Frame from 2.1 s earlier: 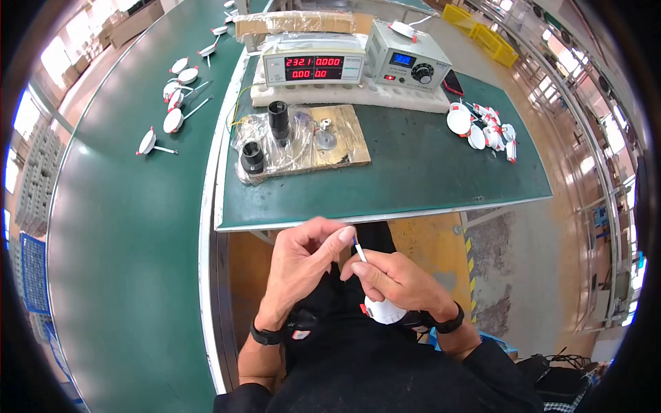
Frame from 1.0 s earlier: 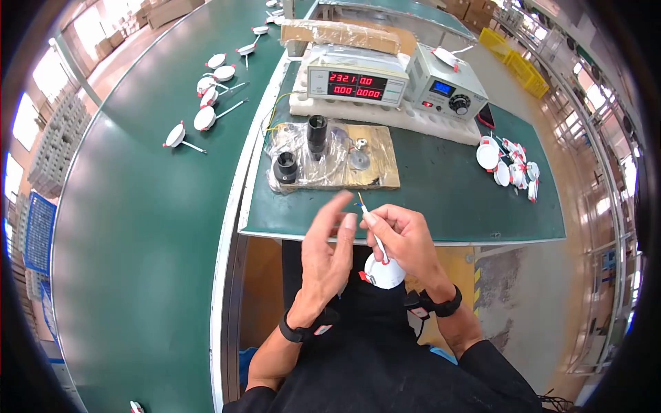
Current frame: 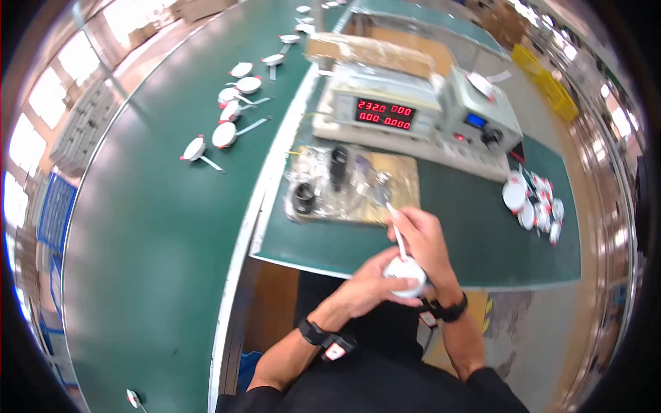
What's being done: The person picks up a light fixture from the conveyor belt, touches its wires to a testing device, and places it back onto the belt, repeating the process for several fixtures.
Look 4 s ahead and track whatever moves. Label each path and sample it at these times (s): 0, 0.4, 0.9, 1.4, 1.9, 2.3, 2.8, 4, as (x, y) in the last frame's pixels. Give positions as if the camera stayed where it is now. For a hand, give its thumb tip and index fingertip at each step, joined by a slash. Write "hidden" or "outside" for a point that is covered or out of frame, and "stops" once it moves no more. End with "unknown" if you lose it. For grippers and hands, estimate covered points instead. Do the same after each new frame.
white round light fixture with red clips: (405, 277) (477, 339) (446, 300) (439, 270) (421, 292) (360, 303) (314, 303) (302, 307)
left hand: (416, 280)/(420, 257) (470, 360)/(492, 340) (457, 317)/(461, 291) (449, 279)/(446, 251) (424, 308)/(426, 274) (367, 319)/(357, 282) (317, 323)/(312, 278) (311, 317)/(299, 272)
right hand: (395, 215)/(388, 225) (506, 294)/(496, 305) (450, 253)/(439, 258) (442, 217)/(422, 221) outside outside outside (449, 404)/(440, 407)

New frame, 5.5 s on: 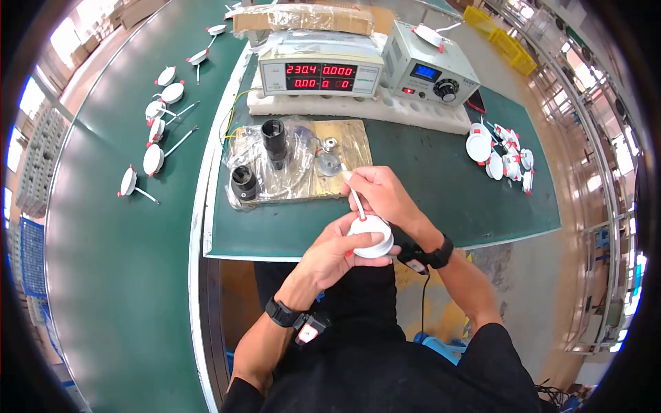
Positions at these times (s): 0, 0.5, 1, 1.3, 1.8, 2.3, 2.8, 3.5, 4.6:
white round light fixture with red clips: (371, 236) (362, 224) (357, 221) (357, 218) (357, 219) (356, 220) (356, 221) (358, 222) (227, 284)
left hand: (378, 237)/(385, 221) (371, 221)/(375, 207) (367, 215)/(373, 206) (370, 213)/(376, 206) (368, 213)/(373, 204) (367, 215)/(373, 206) (366, 217)/(373, 206) (368, 213)/(375, 206) (211, 278)/(223, 272)
right hand: (346, 176)/(346, 195) (341, 171)/(343, 188) (341, 168)/(343, 182) (341, 170)/(343, 183) (341, 171)/(342, 182) (341, 172)/(341, 183) (339, 173)/(340, 185) (339, 174)/(338, 183) (363, 194)/(360, 205)

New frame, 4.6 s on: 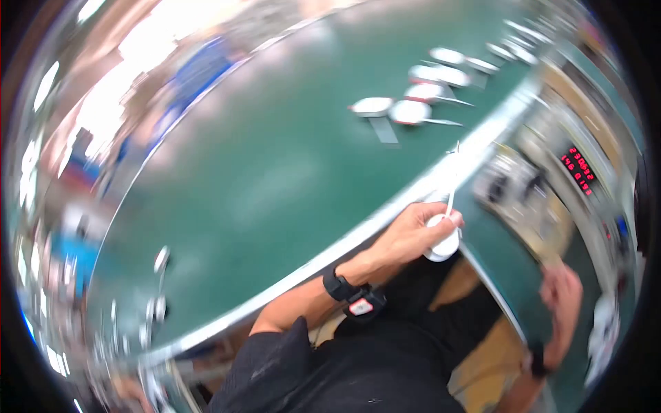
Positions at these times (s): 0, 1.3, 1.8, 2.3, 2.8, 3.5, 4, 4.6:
white round light fixture with red clips: (442, 237) hidden (219, 293) (219, 293) (219, 293) hidden hidden hidden
white round light fixture with red clips: (372, 106) hidden (452, 314) (475, 319) (475, 316) (509, 293) (505, 287) (504, 283)

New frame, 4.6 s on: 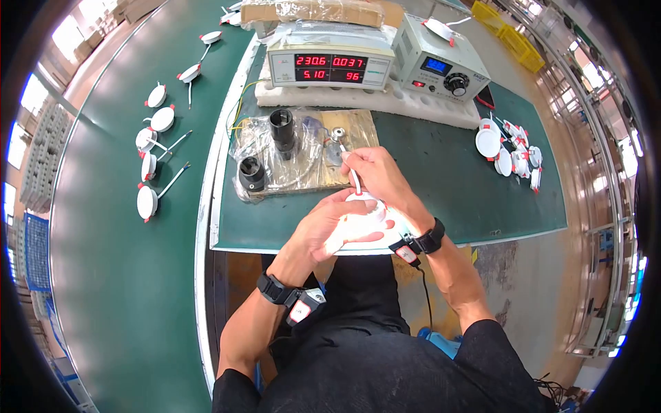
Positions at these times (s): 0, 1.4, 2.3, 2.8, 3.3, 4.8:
white round light fixture with red clips: (364, 211) (365, 212) (365, 209) (365, 207) (366, 204) outside
left hand: (371, 203)/(378, 195) (371, 205)/(379, 197) (372, 201)/(378, 196) (374, 199)/(378, 193) (376, 197)/(381, 190) (133, 330)/(113, 321)
right hand: (346, 154)/(348, 175) (347, 156)/(348, 176) (350, 154)/(351, 173) (352, 155)/(350, 172) (351, 150)/(351, 169) (380, 203)/(376, 216)

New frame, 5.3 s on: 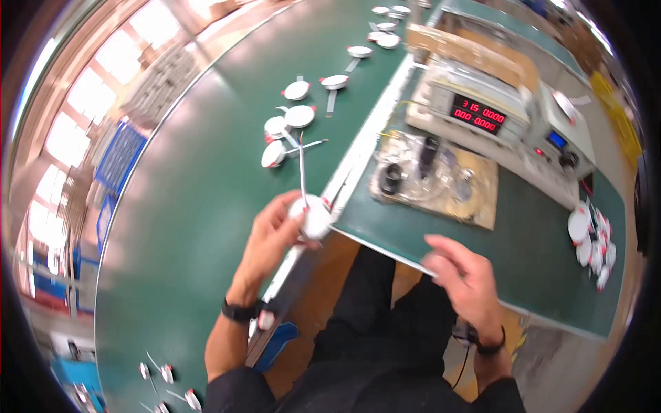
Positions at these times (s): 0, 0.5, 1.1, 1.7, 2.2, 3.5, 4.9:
white round light fixture with red clips: (310, 217) (453, 299) (456, 280) (471, 249) (471, 246) (473, 242) (475, 241)
left hand: (304, 214)/(306, 197) (436, 249)/(444, 214) (462, 244)/(465, 222) (478, 245)/(483, 235) (477, 241)/(484, 235) stops
right hand: (439, 258)/(432, 245) (465, 253)/(451, 254) (480, 218)/(461, 232) (470, 192)/(468, 212) stops

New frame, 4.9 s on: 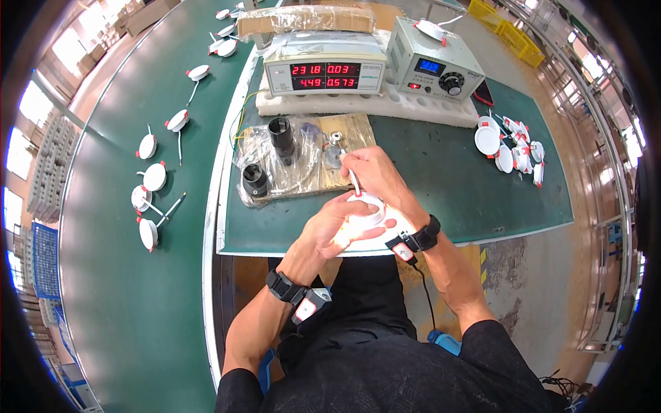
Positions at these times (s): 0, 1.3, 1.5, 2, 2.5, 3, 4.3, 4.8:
white round light fixture with red clips: (365, 211) (365, 211) (309, 251) outside outside hidden hidden hidden
white round light fixture with red clips: (148, 233) (148, 233) (148, 233) (148, 233) (132, 266) (393, 311) (353, 242) (360, 215)
left hand: (371, 206)/(376, 195) (365, 199)/(375, 197) (307, 229)/(314, 228) (148, 367)/(131, 361) (163, 250)/(154, 230) (328, 269)/(322, 228) (345, 221)/(366, 212) (369, 211)/(376, 198)
right hand: (348, 161)/(350, 178) (347, 160)/(349, 176) (349, 157)/(353, 178) (375, 166)/(376, 186) (356, 213)/(352, 221) (339, 231)/(332, 246) (345, 165)/(334, 181) (341, 154)/(344, 176)

